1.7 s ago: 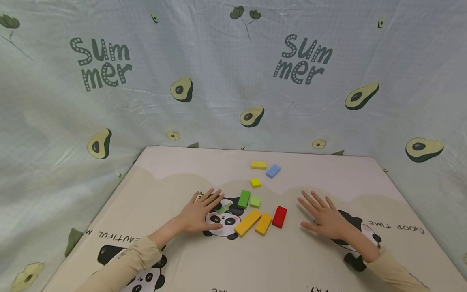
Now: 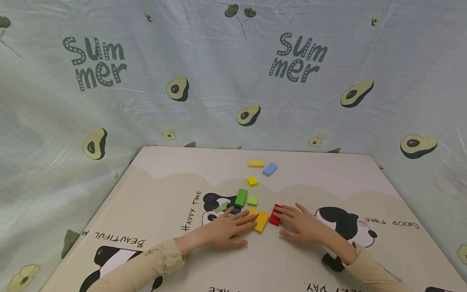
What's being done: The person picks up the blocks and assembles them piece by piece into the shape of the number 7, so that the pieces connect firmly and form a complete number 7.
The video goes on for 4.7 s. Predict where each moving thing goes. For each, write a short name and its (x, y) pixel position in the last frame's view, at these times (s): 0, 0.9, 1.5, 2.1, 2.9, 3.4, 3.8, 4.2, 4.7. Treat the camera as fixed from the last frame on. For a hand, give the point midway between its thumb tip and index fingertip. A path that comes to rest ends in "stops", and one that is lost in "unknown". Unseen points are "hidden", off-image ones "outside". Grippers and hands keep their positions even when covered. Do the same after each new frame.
red rectangular block: (276, 215) (276, 215) (278, 216) (279, 217) (283, 219) (287, 223) (290, 227) (291, 233) (290, 238)
right hand: (273, 223) (273, 224) (275, 225) (277, 225) (281, 228) (285, 231) (287, 233) (287, 242) (287, 247)

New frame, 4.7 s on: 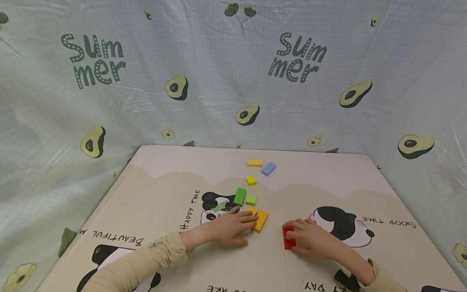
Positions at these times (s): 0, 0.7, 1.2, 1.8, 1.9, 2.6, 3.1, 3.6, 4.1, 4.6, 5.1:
short orange-yellow block: (260, 221) (260, 221) (260, 221) (260, 221) (260, 221) (260, 221) (260, 222) (261, 222) (264, 223) (270, 220) (276, 215)
left hand: (250, 233) (253, 229) (254, 227) (256, 225) (255, 225) (255, 222) (255, 221) (257, 223) (261, 225) (267, 222) (273, 218)

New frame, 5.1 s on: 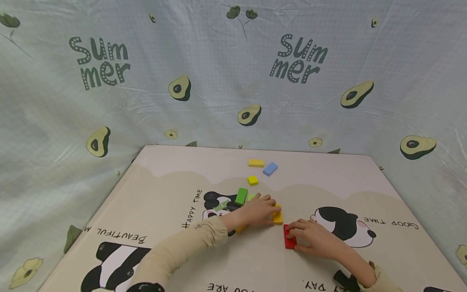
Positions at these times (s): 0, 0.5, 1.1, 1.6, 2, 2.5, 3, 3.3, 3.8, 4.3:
short orange-yellow block: (277, 215) (282, 214) (287, 214) stops
left hand: (274, 218) (278, 218) (283, 217) (284, 218) (283, 221) (280, 230) stops
right hand: (287, 244) (287, 244) (287, 243) (288, 244) (288, 244) (289, 243) (289, 239) (291, 226) (289, 194) (285, 178)

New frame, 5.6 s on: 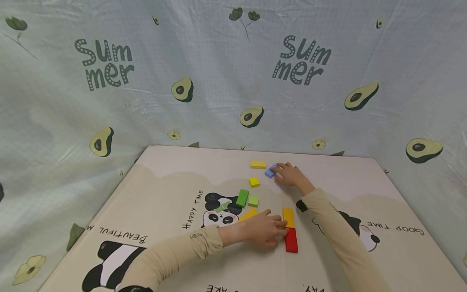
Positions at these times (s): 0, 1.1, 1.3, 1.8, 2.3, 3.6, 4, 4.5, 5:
light blue block: (272, 171) (272, 173) (273, 175) (274, 176) (275, 177) (280, 190) (281, 194) (285, 197) (286, 199)
right hand: (270, 173) (268, 177) (268, 179) (269, 181) (270, 181) (275, 193) (277, 198) (281, 203) (284, 205)

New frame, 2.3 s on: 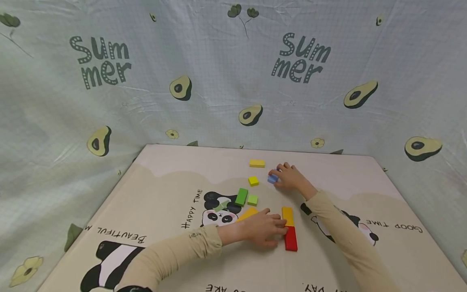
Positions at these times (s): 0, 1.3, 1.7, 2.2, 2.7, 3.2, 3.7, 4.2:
light blue block: (274, 176) (279, 189) (281, 193) (284, 196) stops
right hand: (269, 180) (274, 192) (276, 197) (281, 202) (283, 204) stops

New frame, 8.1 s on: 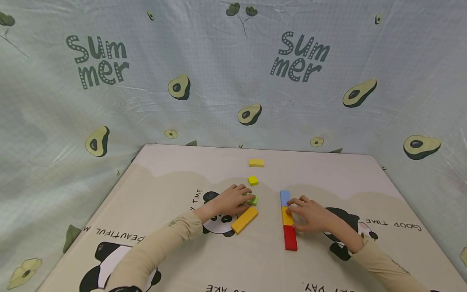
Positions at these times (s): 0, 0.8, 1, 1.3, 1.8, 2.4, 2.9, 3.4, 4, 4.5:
long orange-yellow block: (245, 219) (246, 220) (246, 220) (245, 220) (245, 221) (245, 221) (245, 221) (248, 221) (258, 210) (265, 199)
left hand: (249, 202) (245, 215) (245, 218) (244, 222) (243, 223) (244, 223) (243, 222) (246, 222) (255, 211) (262, 201)

